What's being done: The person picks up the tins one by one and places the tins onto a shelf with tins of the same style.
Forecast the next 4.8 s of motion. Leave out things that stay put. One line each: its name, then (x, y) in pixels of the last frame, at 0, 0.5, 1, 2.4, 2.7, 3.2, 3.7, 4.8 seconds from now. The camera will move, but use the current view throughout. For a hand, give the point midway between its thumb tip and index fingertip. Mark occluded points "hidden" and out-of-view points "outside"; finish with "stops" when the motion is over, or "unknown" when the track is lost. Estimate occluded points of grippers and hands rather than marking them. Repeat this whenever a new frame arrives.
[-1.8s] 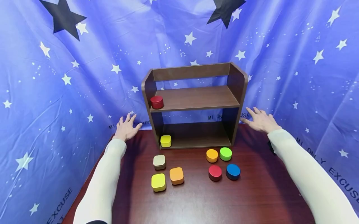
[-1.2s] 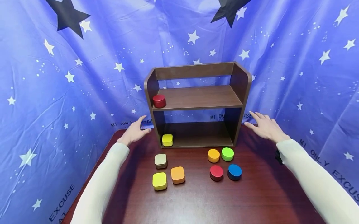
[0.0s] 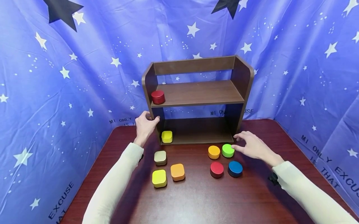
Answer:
lime green round tin: (228, 151) (228, 151) (228, 150) (212, 133) (202, 126) (188, 111) (179, 97) (175, 96)
right hand: (236, 143) (230, 150) (230, 152) (213, 133) (202, 127) (189, 111) (179, 98) (175, 96)

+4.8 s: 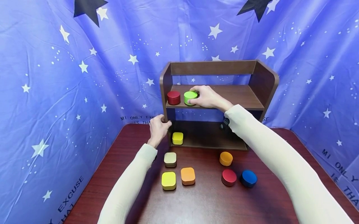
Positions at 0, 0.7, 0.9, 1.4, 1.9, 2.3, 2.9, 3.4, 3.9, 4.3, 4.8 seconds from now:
blue round tin: (248, 179) (248, 179) (248, 179) (248, 179) (248, 179) (248, 179) (248, 179) (249, 178) (249, 177) (247, 169) (242, 158)
right hand: (191, 97) (205, 97) (213, 104) (234, 131) (247, 154) (251, 168) (251, 178) (249, 180) (249, 177) (246, 170) (241, 159)

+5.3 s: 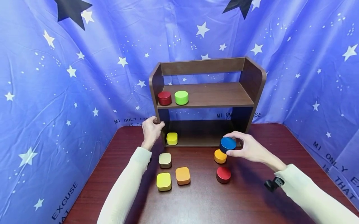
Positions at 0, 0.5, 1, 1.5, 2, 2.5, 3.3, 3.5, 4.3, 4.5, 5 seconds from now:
blue round tin: (228, 145) (221, 129) (214, 115) (207, 104) (201, 99) stops
right hand: (228, 146) (221, 130) (215, 116) (207, 103) (202, 98) (200, 97) (201, 94) (201, 94) (213, 96) (217, 99) (224, 112)

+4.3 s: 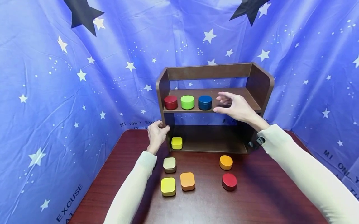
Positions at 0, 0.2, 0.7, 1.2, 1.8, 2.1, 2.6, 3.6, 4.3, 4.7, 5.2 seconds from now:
right hand: (219, 101) (223, 104) (230, 117) (237, 133) (238, 147) (238, 151) (237, 156) (229, 159) (228, 162) stops

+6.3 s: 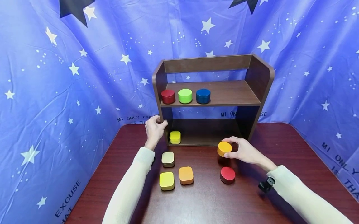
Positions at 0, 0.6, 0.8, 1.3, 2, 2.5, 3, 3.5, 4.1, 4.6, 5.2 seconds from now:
orange round tin: (224, 149) (224, 144) (224, 141) (225, 132) (224, 117) (225, 105) (224, 97) stops
right hand: (226, 149) (225, 144) (226, 141) (227, 132) (225, 117) (226, 103) (225, 95) (224, 94) (224, 95) (224, 94) (231, 95)

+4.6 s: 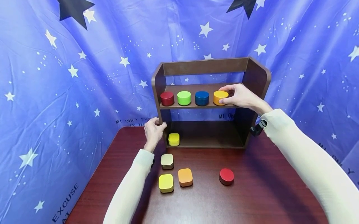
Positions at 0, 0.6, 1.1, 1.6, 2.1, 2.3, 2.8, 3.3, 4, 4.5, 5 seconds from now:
right hand: (222, 96) (229, 97) (236, 102) (237, 121) (233, 137) (232, 143) (232, 159) (232, 172) (229, 177) stops

